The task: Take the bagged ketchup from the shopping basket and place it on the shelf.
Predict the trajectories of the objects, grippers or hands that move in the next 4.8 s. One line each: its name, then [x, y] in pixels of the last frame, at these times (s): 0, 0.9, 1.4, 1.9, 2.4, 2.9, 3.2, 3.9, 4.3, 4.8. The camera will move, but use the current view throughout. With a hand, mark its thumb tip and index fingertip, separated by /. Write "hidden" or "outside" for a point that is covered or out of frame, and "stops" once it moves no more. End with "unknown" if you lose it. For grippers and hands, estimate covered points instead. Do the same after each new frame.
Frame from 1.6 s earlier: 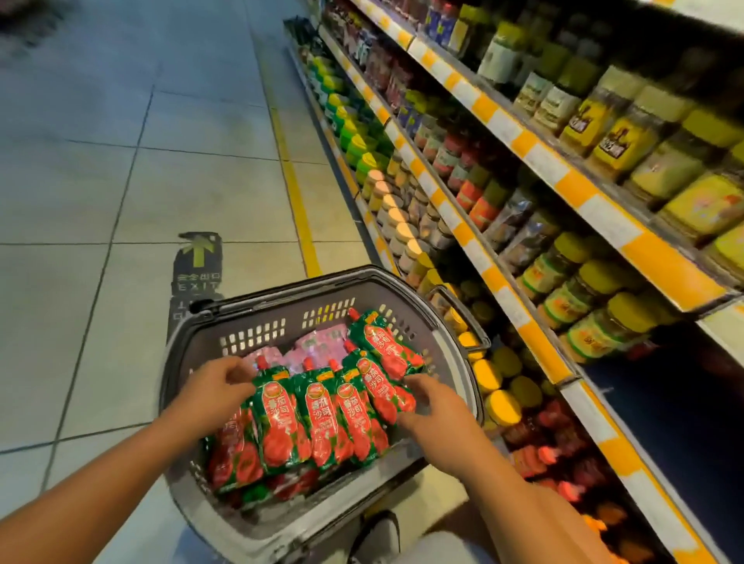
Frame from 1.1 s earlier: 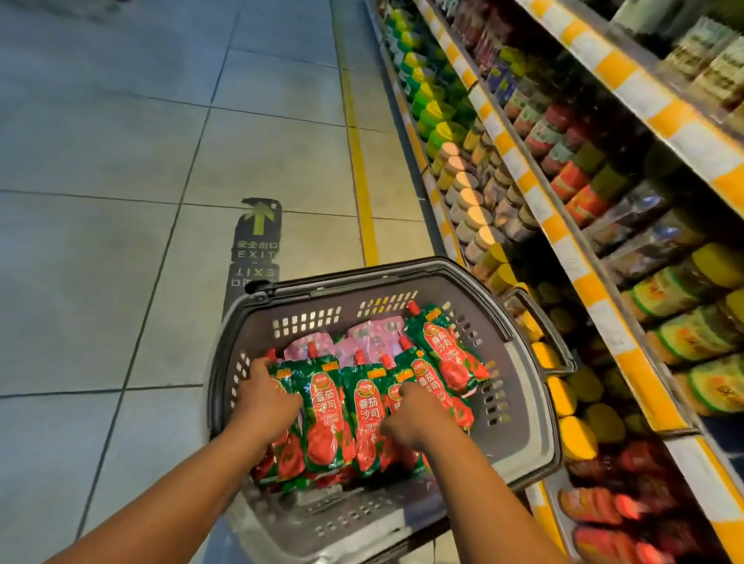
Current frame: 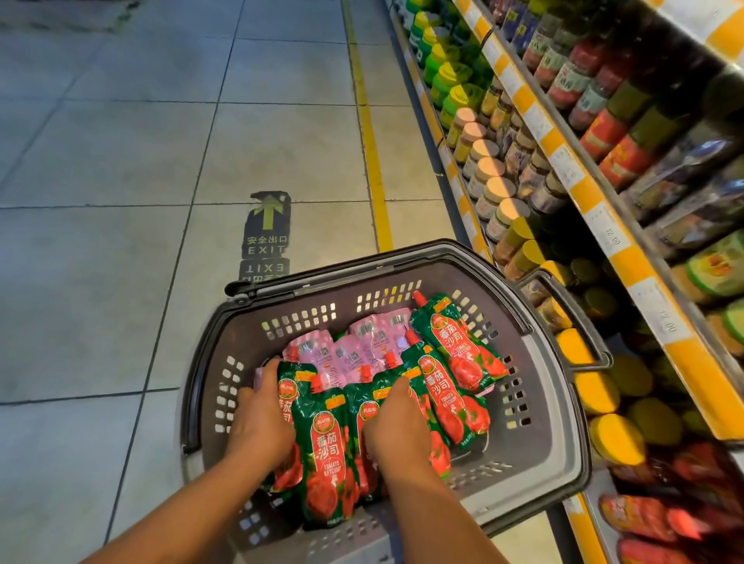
green and red ketchup pouch: [287, 423] [273, 372] [351, 441] hidden hidden hidden hidden hidden hidden hidden
green and red ketchup pouch: [366, 430] [380, 439] [530, 482] hidden hidden hidden hidden hidden hidden hidden
left hand: [296, 409]/[276, 353] [294, 372]/[261, 320] [372, 408]/[339, 340] outside unknown
right hand: [384, 421]/[407, 377] [396, 414]/[399, 387] [553, 428]/[563, 433] unknown

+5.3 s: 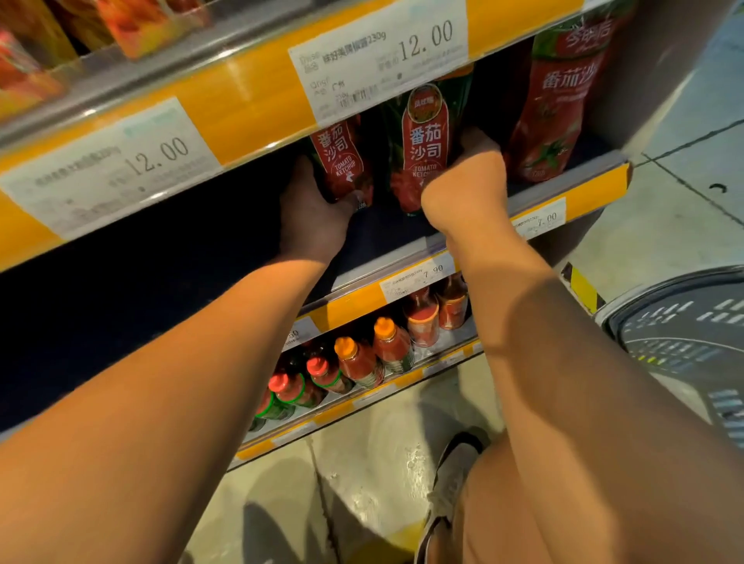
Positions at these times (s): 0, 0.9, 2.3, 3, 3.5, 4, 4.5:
green and red ketchup pouch: [341, 157] [346, 148] [318, 182] stops
left hand: [361, 191]/[326, 160] [365, 178]/[324, 144] outside outside outside outside outside
right hand: [424, 185]/[435, 151] [424, 168]/[459, 137] outside outside outside outside outside

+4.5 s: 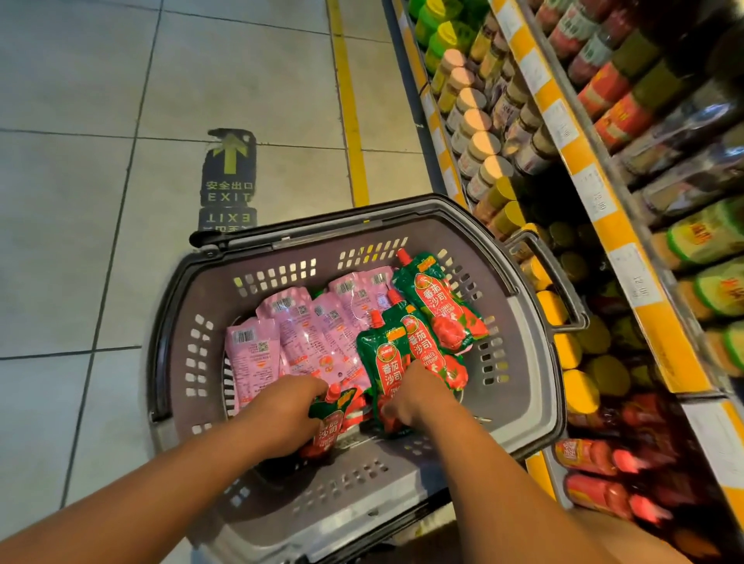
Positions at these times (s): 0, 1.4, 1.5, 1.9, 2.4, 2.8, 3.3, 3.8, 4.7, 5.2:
green and red ketchup pouch: [330, 422] [353, 393] [367, 386] [556, 448] hidden hidden hidden hidden hidden outside
green and red ketchup pouch: [389, 373] [420, 343] [460, 343] outside outside outside hidden hidden hidden hidden
left hand: [322, 420]/[323, 399] [349, 352]/[353, 343] [359, 339]/[360, 330] [496, 322]/[499, 318] outside outside outside outside outside outside
right hand: [390, 410]/[416, 374] [419, 356]/[443, 370] [453, 357]/[463, 359] [731, 471]/[728, 456] outside outside unknown

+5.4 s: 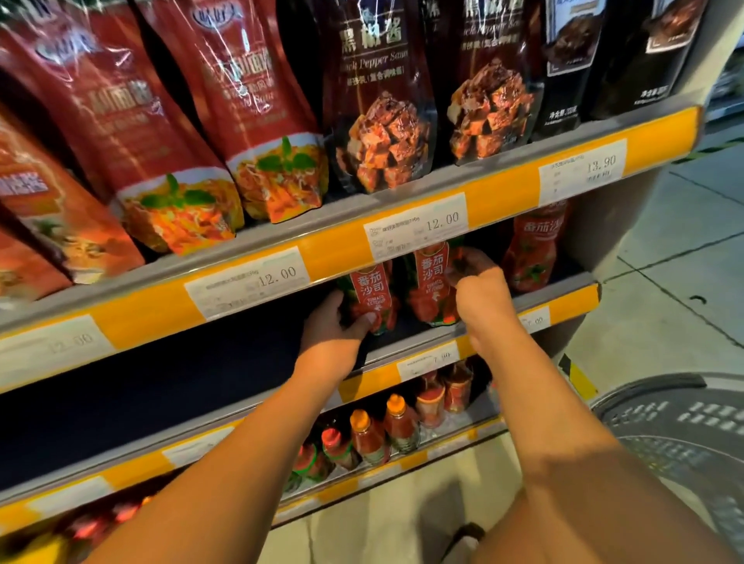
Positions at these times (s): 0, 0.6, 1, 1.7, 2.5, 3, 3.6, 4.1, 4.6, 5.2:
green and red ketchup pouch: [372, 295] [379, 279] [378, 278] [383, 276] [377, 282] stops
green and red ketchup pouch: [434, 283] [430, 272] [443, 272] [432, 267] [422, 282] stops
left hand: [373, 315]/[361, 295] [379, 293]/[362, 277] [378, 291]/[363, 278] [384, 288]/[369, 275] [119, 517]/[131, 464] outside outside outside outside outside
right hand: [450, 275]/[449, 252] [440, 301]/[453, 262] [446, 296]/[459, 259] [425, 281]/[440, 254] [245, 420]/[244, 387] outside outside outside outside outside

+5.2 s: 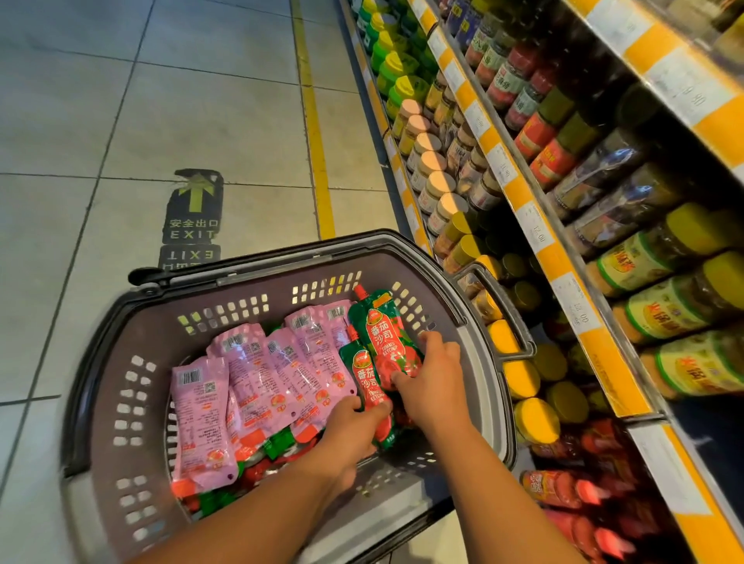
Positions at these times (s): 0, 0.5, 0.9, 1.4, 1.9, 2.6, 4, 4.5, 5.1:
green and red ketchup pouch: [370, 390] [380, 403] [395, 398] [481, 431] outside outside outside outside outside
green and red ketchup pouch: [387, 340] [391, 342] [432, 347] [656, 463] outside hidden hidden hidden hidden
left hand: [391, 402]/[385, 405] [404, 423]/[404, 405] [407, 430]/[395, 403] [493, 500]/[474, 448] outside outside outside outside outside
right hand: [395, 374]/[422, 337] [400, 365]/[417, 350] [451, 371]/[457, 361] [678, 534]/[646, 490] outside unknown

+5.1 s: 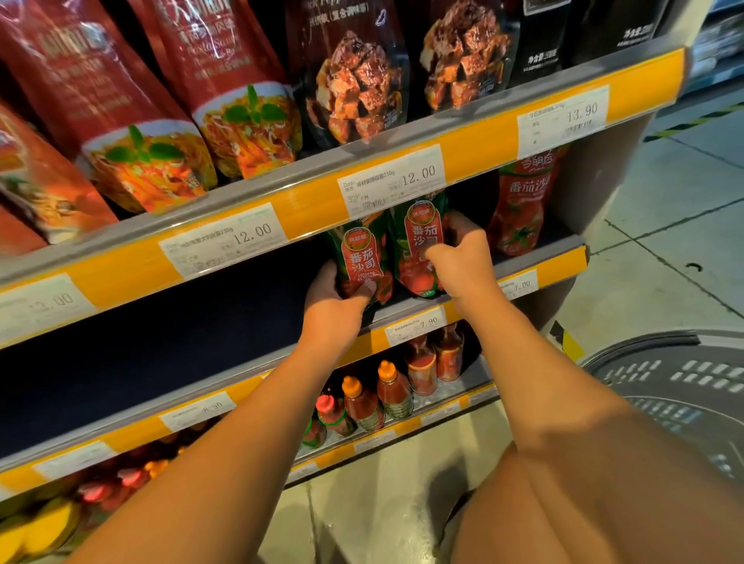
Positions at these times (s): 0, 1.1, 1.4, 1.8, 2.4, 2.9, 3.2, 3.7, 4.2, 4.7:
green and red ketchup pouch: [363, 258] [365, 250] [369, 247] [372, 243] [379, 255] [379, 255] [379, 255] hidden hidden hidden
green and red ketchup pouch: [421, 244] [422, 235] [423, 233] [425, 229] [422, 242] [391, 266] hidden hidden hidden hidden
left hand: [373, 283]/[356, 262] [376, 270]/[354, 254] [378, 266]/[358, 254] [381, 263]/[359, 251] [336, 286]/[320, 272] [120, 466]/[111, 411] outside outside outside outside
right hand: [420, 250]/[418, 221] [435, 257]/[448, 222] [443, 257]/[448, 221] [445, 254]/[452, 215] [431, 257]/[453, 253] [233, 412]/[231, 372] outside outside outside outside

